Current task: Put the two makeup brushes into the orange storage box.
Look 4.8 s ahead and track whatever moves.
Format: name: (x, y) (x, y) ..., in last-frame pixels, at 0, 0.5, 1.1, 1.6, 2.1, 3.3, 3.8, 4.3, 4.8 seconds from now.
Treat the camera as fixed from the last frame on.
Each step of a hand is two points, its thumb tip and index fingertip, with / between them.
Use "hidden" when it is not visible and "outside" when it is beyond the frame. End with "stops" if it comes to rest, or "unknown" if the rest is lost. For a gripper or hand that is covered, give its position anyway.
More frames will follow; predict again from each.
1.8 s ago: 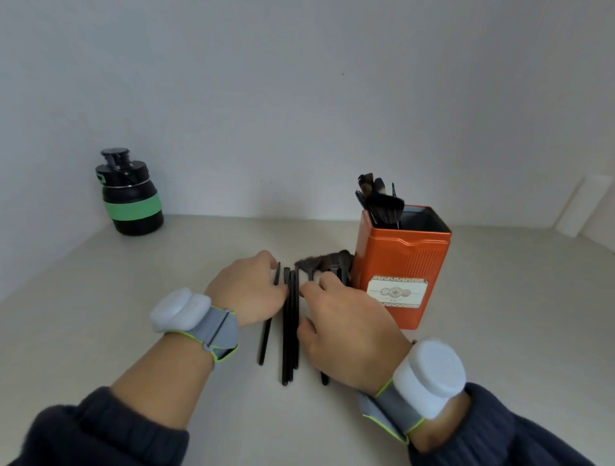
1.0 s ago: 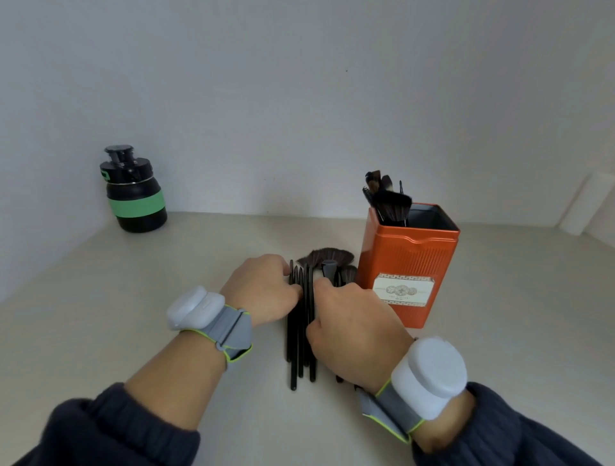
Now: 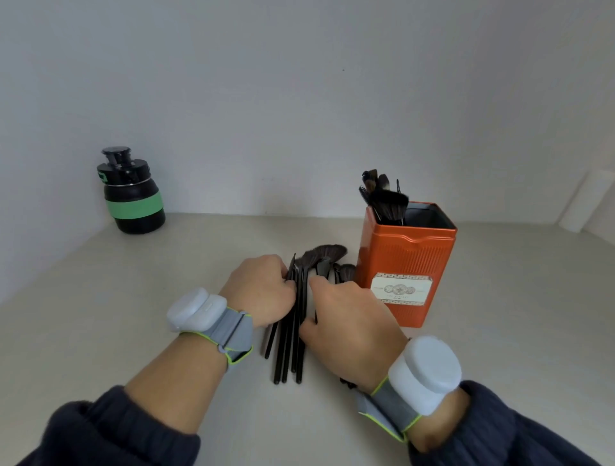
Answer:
thin pointed black liner brush: (279, 309) (277, 307) (286, 272) (296, 234) (281, 191) (376, 206) (377, 200) hidden hidden
large black fan brush: (325, 277) (322, 278) (303, 251) (334, 217) (527, 174) (435, 214) (410, 212) (414, 206) (414, 206)
left hand: (289, 275)/(285, 282) (287, 273)/(283, 271) (285, 232)/(299, 226) (300, 217)/(309, 208) (262, 178)/(258, 175) (364, 188)/(373, 187) (380, 205)/(390, 196) (373, 214)/(369, 192) (288, 258)/(290, 244)
right hand: (307, 307)/(312, 296) (310, 280)/(305, 290) (305, 289)/(308, 221) (327, 228)/(324, 241) (516, 177)/(499, 168) (420, 185)/(404, 182) (405, 218)/(387, 177) (423, 226)/(423, 174) (308, 291)/(306, 276)

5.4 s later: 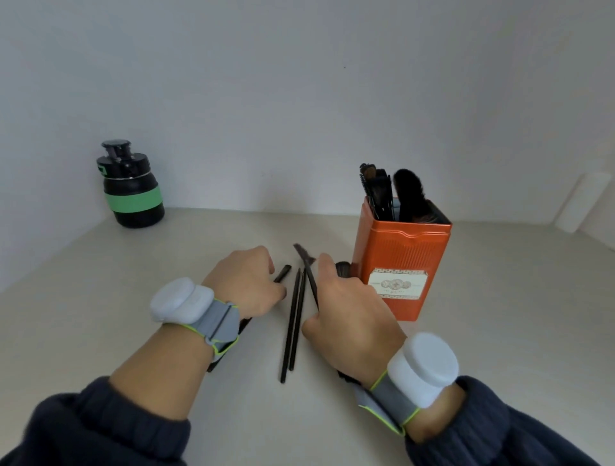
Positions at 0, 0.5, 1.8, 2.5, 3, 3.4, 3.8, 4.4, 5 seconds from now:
flat black eyeshadow brush: (248, 319) (265, 292) (288, 179) (362, 194) (359, 191) (365, 193) (376, 206) hidden hidden
small black fan brush: (316, 296) (322, 268) (486, 192) (439, 172) (422, 193) (407, 188) (400, 192) stops
thin black angled brush: (290, 327) (290, 327) (290, 327) (290, 327) (290, 327) (290, 327) (290, 327) (290, 327) (275, 332)
left hand: (279, 286)/(270, 268) (287, 262)/(288, 264) (259, 156)/(272, 159) (366, 196)/(361, 189) (368, 192)/(372, 207) (373, 201)/(362, 174) (380, 212)/(378, 205) (302, 280)/(295, 271) (290, 280)/(285, 269)
right hand: (319, 304)/(320, 259) (315, 279)/(327, 219) (532, 179)/(523, 158) (433, 182)/(407, 196) (413, 215)/(452, 137) (411, 211)/(402, 171) (414, 212)/(406, 167) (322, 275)/(310, 267) (282, 316)/(286, 302)

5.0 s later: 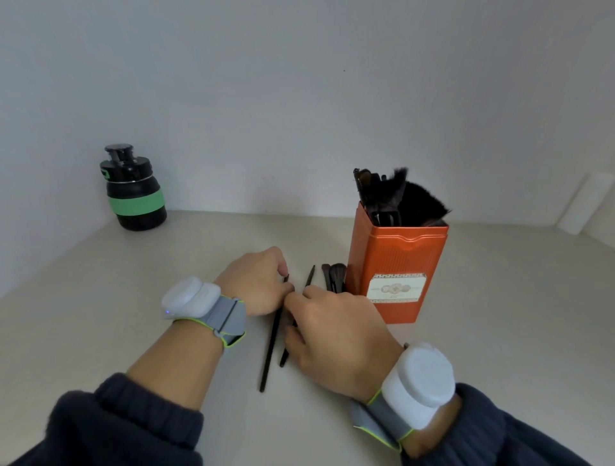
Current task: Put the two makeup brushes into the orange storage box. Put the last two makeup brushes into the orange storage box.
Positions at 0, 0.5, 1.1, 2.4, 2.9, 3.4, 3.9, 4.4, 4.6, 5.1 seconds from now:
thin black angled brush: (273, 334) (257, 316) (271, 302) (285, 199) (308, 214) (357, 209) hidden hidden hidden hidden
thin black lip brush: (296, 317) (299, 297) (310, 277) (441, 177) (418, 193) (385, 204) hidden hidden hidden hidden
brown-tipped black blending brush: (327, 277) (327, 277) (327, 277) (327, 277) (327, 277) (327, 277) (327, 277) (323, 329) (308, 332) (293, 333)
round black blush brush: (338, 279) (338, 279) (338, 279) (338, 279) (338, 279) (338, 279) (338, 279) (338, 279) (316, 330) (318, 321)
left hand: (290, 283)/(286, 271) (291, 285)/(279, 267) (287, 246)/(291, 231) (236, 162)/(235, 157) (296, 178)/(293, 166) (366, 201)/(369, 201) (334, 225)/(335, 228) (319, 280)/(307, 274) (306, 281)/(295, 267) (301, 283)/(286, 263)
right hand: (282, 318)/(286, 304) (312, 313)/(309, 302) (305, 288)/(304, 280) (434, 185)/(408, 200) (412, 212)/(410, 175) (392, 208)/(377, 209) (419, 230)/(400, 207) (340, 270)/(325, 280) (311, 292)/(307, 295) (314, 321)/(308, 299)

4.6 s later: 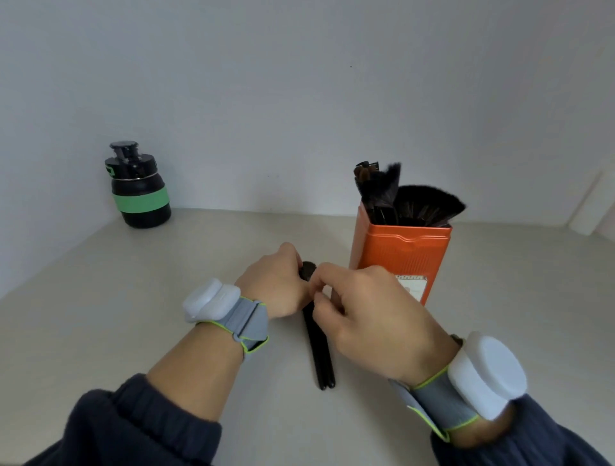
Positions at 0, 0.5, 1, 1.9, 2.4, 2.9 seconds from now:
brown-tipped black blending brush: (312, 331) (296, 332) (276, 306) (288, 176) (326, 190) (362, 200)
round black blush brush: (321, 330) (322, 320) (320, 281) (524, 177) (445, 171) (430, 183)
left hand: (311, 280)/(300, 266) (305, 282)/(291, 262) (300, 256)/(297, 249) (245, 153)/(256, 159) (323, 178)/(322, 175) (374, 210)/(362, 161)
right hand: (316, 291)/(311, 295) (319, 320)/(313, 298) (319, 299)/(307, 253) (516, 181)/(504, 175) (435, 185)/(413, 206) (418, 187)/(418, 192)

